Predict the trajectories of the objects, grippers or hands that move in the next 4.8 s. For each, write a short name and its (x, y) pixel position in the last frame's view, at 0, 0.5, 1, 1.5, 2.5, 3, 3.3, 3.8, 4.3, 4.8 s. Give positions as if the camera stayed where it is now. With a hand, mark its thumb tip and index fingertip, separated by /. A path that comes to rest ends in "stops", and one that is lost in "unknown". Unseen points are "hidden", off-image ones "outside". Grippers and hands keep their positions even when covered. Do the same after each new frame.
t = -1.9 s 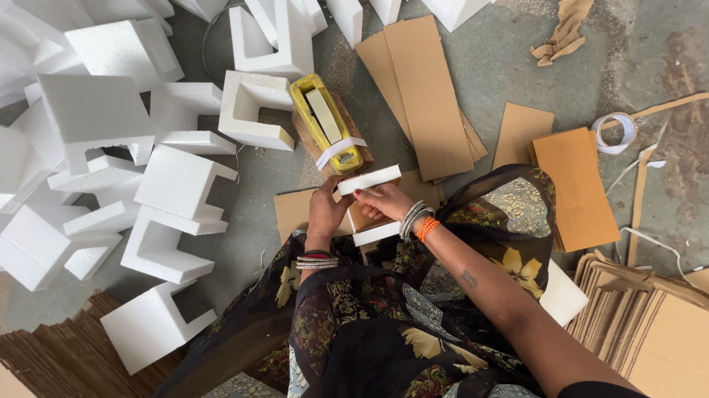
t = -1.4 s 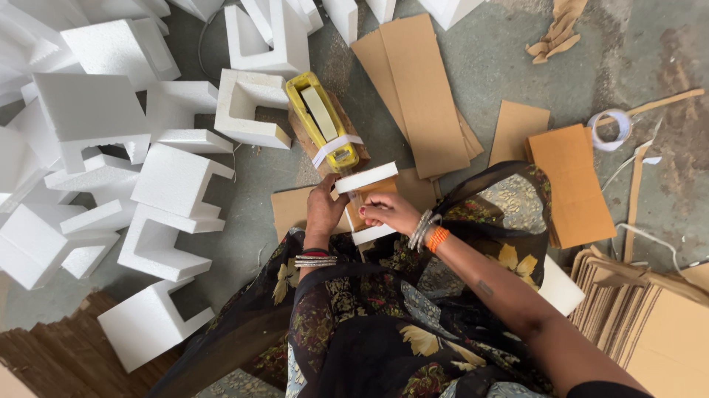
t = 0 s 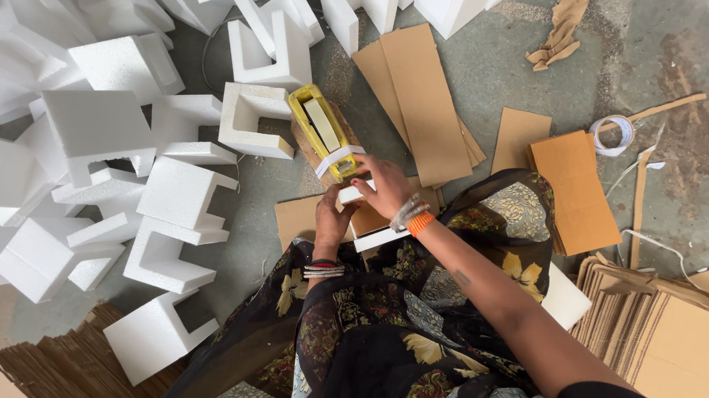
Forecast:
U-shaped foam piece lined with orange cardboard: (374, 213) (381, 224) (388, 238) (389, 238) (389, 229) (387, 197) (382, 195) (299, 205) (360, 229) (356, 224)
left hand: (357, 205)/(347, 185) (362, 212)/(352, 194) (371, 223)/(361, 207) (373, 224)/(359, 210) (367, 229)/(349, 212) (390, 224)/(347, 198) (356, 215)/(349, 207) (263, 228)/(256, 210) (355, 215)/(347, 195) (347, 211)/(331, 190)
right hand: (357, 182)/(359, 163) (347, 184)/(351, 144) (361, 197)/(363, 162) (369, 204)/(367, 187) (380, 219)/(379, 198) (411, 219)/(429, 184) (428, 215)/(446, 176) (399, 308)/(386, 303) (401, 234)/(399, 210) (364, 203)/(365, 183)

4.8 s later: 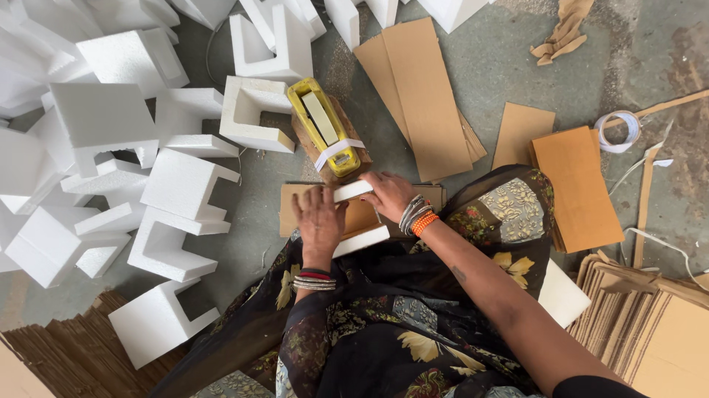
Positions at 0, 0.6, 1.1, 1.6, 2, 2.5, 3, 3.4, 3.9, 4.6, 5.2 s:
U-shaped foam piece lined with orange cardboard: (354, 218) (354, 220) (351, 218) (349, 211) (351, 210) (351, 214) (353, 227) (359, 231) (369, 235) (379, 209) (371, 195)
left hand: (345, 204)/(329, 184) (343, 205)/(335, 181) (348, 201)/(337, 181) (342, 193)/(331, 182) (341, 193)/(332, 178) (338, 198)/(332, 180) (340, 211)/(339, 192) (347, 214)/(346, 196) (363, 232)/(370, 210) (356, 205)/(347, 186) (354, 194)/(342, 176)
right hand: (363, 197)/(364, 177) (356, 200)/(359, 177) (357, 149)/(357, 144) (360, 203)/(361, 202) (356, 190)/(358, 190) (361, 189)/(362, 156) (354, 191)/(356, 146) (352, 181)/(353, 146) (383, 195)/(388, 164) (397, 168)/(376, 155) (357, 193)/(363, 195)

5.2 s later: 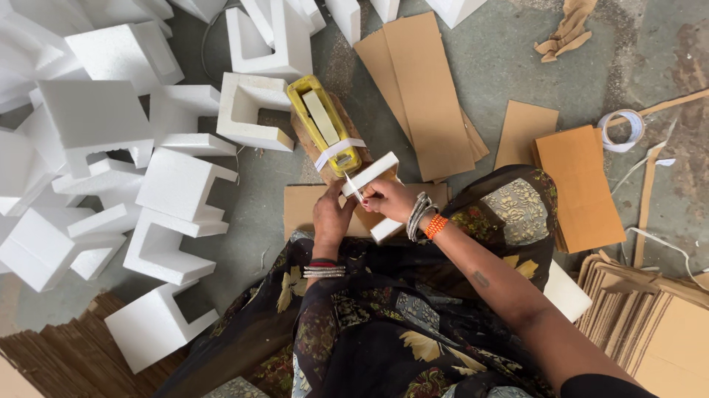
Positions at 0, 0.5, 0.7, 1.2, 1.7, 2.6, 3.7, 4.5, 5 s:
U-shaped foam piece lined with orange cardboard: (374, 199) (374, 198) (373, 197) (374, 204) (385, 227) (390, 235) (390, 237) (369, 226) (376, 226)
left hand: (357, 199)/(345, 181) (351, 201)/(348, 183) (357, 193)/(348, 183) (361, 198)/(345, 179) (364, 217)/(356, 198) (371, 223)/(350, 206) (378, 224)/(358, 196) (354, 220)/(343, 197) (365, 216)/(352, 200)
right hand: (361, 198)/(366, 199) (363, 204)/(364, 206) (362, 202)/(365, 206) (367, 188)/(371, 173) (363, 197)/(360, 158) (361, 196)/(353, 176) (390, 222)/(387, 201) (409, 200)/(399, 184) (343, 167)/(351, 167)

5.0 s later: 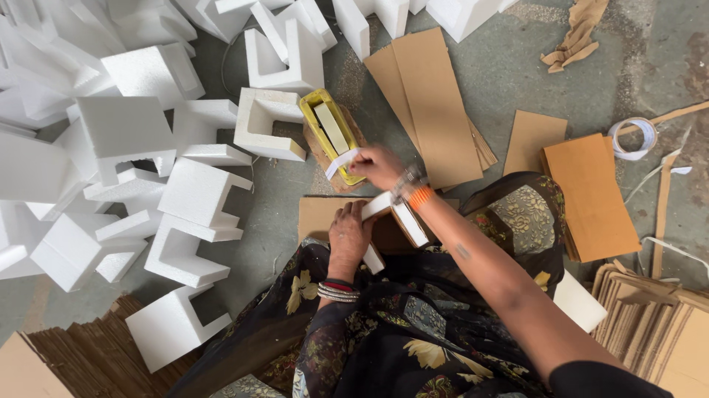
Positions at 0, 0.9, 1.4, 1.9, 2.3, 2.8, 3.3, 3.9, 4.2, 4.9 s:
U-shaped foam piece lined with orange cardboard: (384, 229) (387, 210) (391, 211) (384, 215) (377, 221) (380, 231) (384, 239) stops
left hand: (374, 219)/(362, 203) (366, 210)/(358, 193) (368, 214)/(364, 193) (363, 213)/(360, 193) (356, 214)/(361, 194) (363, 222)/(368, 206) (368, 229)/(378, 209) (367, 229)/(381, 203) stops
right hand: (353, 171)/(361, 172) (381, 215)/(381, 203) (379, 212)/(379, 209) (372, 211)/(370, 218) (379, 263)/(371, 245) (383, 188)/(389, 167) (368, 190)/(362, 180) (376, 198)/(367, 189) (376, 186)/(368, 179) (379, 191)/(369, 174)

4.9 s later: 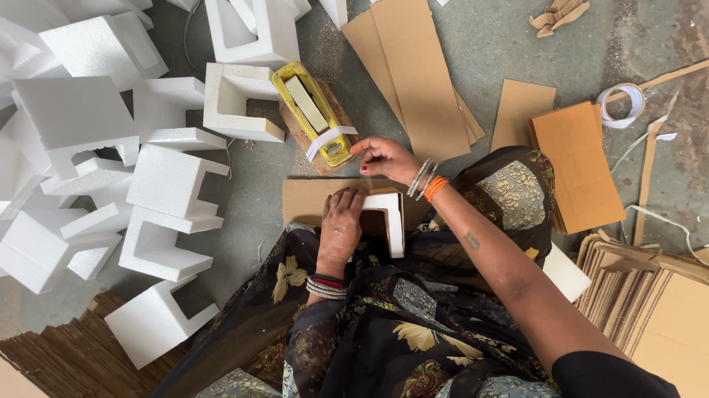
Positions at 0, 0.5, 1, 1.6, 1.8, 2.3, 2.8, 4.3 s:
U-shaped foam piece lined with orange cardboard: (370, 220) (371, 219) (371, 217) (372, 224) (369, 229) (360, 225) (386, 201) hidden
left hand: (352, 213)/(362, 186) (352, 211)/(360, 182) (359, 206)/(363, 175) (367, 221)/(366, 194) (368, 232)/(364, 204) (357, 205)/(347, 188) (313, 177)/(315, 173) (304, 202)/(285, 186)
right hand: (363, 173)/(352, 155) (363, 184)/(356, 170) (366, 184)/(356, 176) (374, 210)/(385, 175) (377, 229)/(394, 181) (385, 247)/(395, 196) (423, 183)/(432, 153) (401, 188)/(399, 170)

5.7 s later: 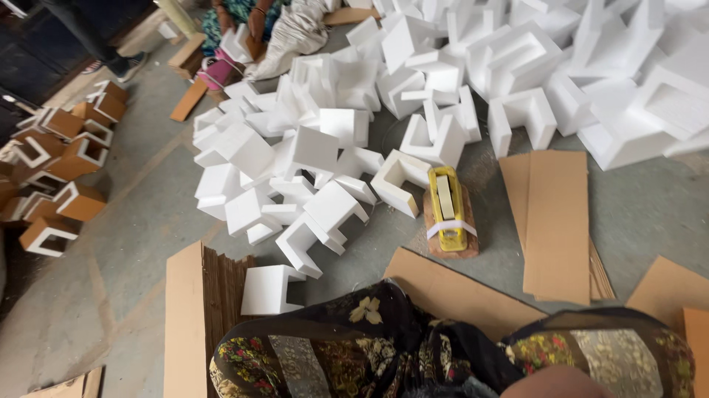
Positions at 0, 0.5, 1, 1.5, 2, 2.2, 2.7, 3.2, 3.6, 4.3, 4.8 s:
white U-shaped foam piece: (336, 216) (336, 216) (336, 216) (336, 216) (348, 152) (356, 159) (436, 212) (454, 255) (450, 252) (458, 260) (454, 261)
long brown cardboard sheet: (463, 295) (463, 295) (463, 295) (449, 246) (468, 279) (470, 280) (475, 278) (469, 277) (473, 280) (465, 259) (465, 259)
right hand: outside/(350, 396) outside/(374, 389) (418, 380)/(401, 364) (464, 274)/(456, 256) (480, 313)/(470, 283) (479, 319)/(471, 286) (495, 281)/(505, 266) (505, 286)/(532, 276) (498, 303)/(508, 270) (499, 261)/(506, 247) (572, 228)/(618, 222)

